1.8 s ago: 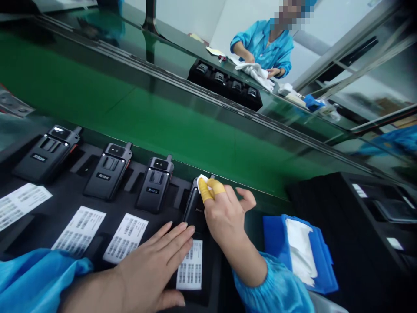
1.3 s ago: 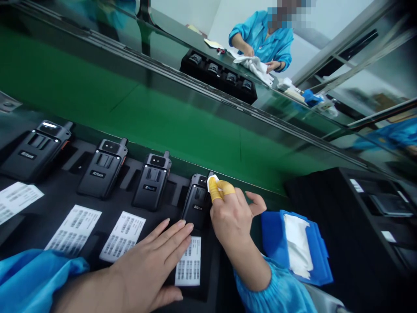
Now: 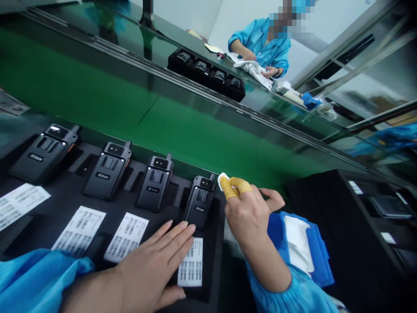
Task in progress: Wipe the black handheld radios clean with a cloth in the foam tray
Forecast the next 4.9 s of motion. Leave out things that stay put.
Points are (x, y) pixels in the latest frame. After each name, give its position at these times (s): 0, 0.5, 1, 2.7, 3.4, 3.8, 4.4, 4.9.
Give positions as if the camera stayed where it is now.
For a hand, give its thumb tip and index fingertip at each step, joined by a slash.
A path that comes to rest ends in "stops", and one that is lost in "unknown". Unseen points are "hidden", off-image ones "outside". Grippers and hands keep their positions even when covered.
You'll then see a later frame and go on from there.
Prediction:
small white wiping cloth: (222, 180) (208, 178) (223, 181) (312, 257) (304, 255) (162, 166) (166, 173) (160, 164)
left hand: (181, 288)/(194, 246) (181, 288)/(195, 247) (179, 284)/(196, 245) (181, 276)/(195, 238) (140, 279)/(151, 229) (141, 271)/(150, 227) (137, 264)/(150, 228) (135, 263)/(152, 228)
right hand: (233, 195)/(222, 200) (221, 192)/(212, 197) (233, 197)/(221, 197) (326, 296)/(311, 276) (295, 256)/(282, 232) (177, 176)/(164, 172) (179, 178)/(169, 180) (172, 175)/(167, 182)

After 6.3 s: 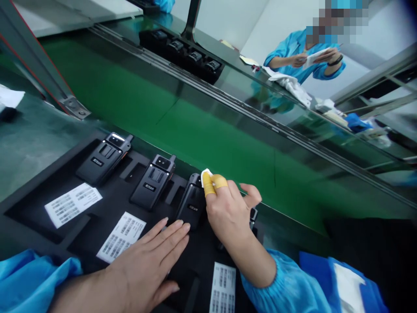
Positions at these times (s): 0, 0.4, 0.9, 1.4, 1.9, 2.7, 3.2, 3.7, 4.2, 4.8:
small white wiping cloth: (206, 176) (224, 185) (209, 186) (219, 191) (188, 208) (202, 214) (194, 211) (213, 214) (160, 165) (152, 166)
left hand: (173, 275)/(190, 243) (173, 274)/(191, 242) (174, 275)/(192, 243) (172, 273)/(190, 242) (172, 276)/(189, 240) (173, 275)/(191, 242) (173, 274)/(190, 240) (174, 283)/(187, 246) (134, 256)/(147, 224) (134, 259)/(149, 225)
right hand: (218, 191)/(209, 198) (232, 201)/(221, 206) (227, 202)/(215, 206) (234, 205)/(223, 207) (203, 227)/(193, 226) (214, 236)/(205, 241) (209, 229)/(198, 227) (224, 235)/(214, 234) (172, 175)/(166, 178) (166, 173)/(161, 176)

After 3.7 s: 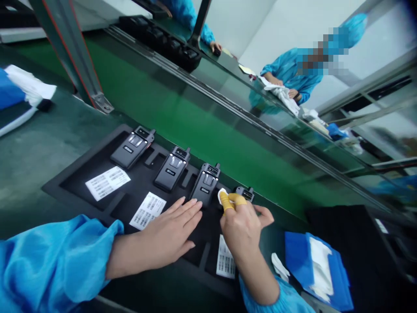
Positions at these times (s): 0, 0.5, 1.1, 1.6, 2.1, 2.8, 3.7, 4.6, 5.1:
small white wiping cloth: (222, 195) (180, 154) (173, 155) (179, 153) (192, 159) (189, 161) (176, 152) (180, 160) (187, 155)
left hand: (194, 243)/(203, 217) (160, 225)/(169, 200) (160, 227)/(170, 202) (159, 225)/(170, 202) stops
right hand: (232, 210)/(223, 211) (191, 162)/(184, 165) (187, 160)/(180, 163) (188, 163)/(182, 169) (201, 167)/(196, 175) (198, 170)/(190, 168) (189, 161)/(181, 161) (192, 165)/(185, 169) (201, 166)/(191, 163)

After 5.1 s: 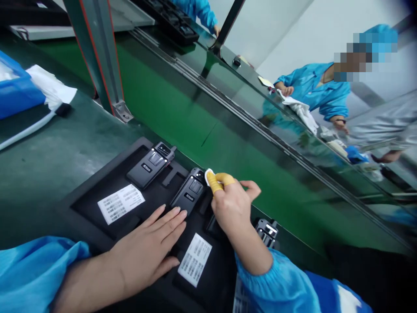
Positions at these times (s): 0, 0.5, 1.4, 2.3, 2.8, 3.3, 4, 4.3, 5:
small white wiping cloth: (208, 176) (205, 194) (196, 203) (163, 151) (156, 152) (158, 148) (156, 151) (161, 159) (172, 159)
left hand: (177, 256)/(188, 229) (178, 258)/(188, 230) (179, 260)/(188, 228) (129, 210)/(139, 187) (129, 208)/(142, 186) (129, 208)/(141, 185) (128, 211)/(139, 189) (127, 209)/(140, 192) (128, 211)/(141, 193)
right hand: (225, 192)/(212, 185) (220, 211)/(207, 202) (207, 221)/(199, 224) (173, 161)/(167, 166) (168, 161)/(163, 165) (168, 157)/(164, 165) (168, 159)/(162, 165) (172, 166)/(166, 171) (178, 171)/(172, 173)

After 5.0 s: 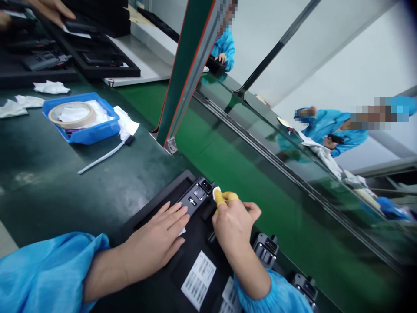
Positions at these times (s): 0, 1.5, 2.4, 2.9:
small white wiping cloth: (216, 192) (191, 200) (213, 185) (213, 188)
left hand: (182, 238)/(191, 221) (186, 246)/(192, 229) (182, 243)/(191, 228) (181, 243)/(192, 227)
right hand: (223, 205)/(214, 205) (199, 216)/(192, 217) (223, 197)/(212, 191) (222, 201)/(214, 205)

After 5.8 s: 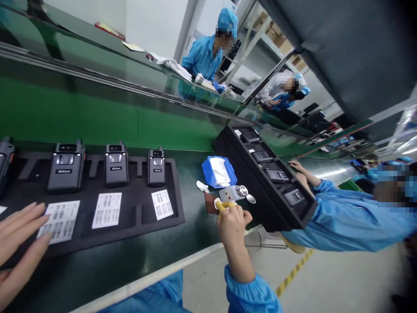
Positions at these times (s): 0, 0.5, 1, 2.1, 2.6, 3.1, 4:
small white wiping cloth: (203, 186) (203, 189) (203, 193) (253, 192) (211, 170) (154, 159) (158, 176)
right hand: (225, 216)/(220, 216) (203, 192)/(196, 193) (204, 194)/(199, 191) (258, 193)/(256, 191) (217, 179)/(216, 183) (163, 163)/(158, 167) (165, 184)/(162, 188)

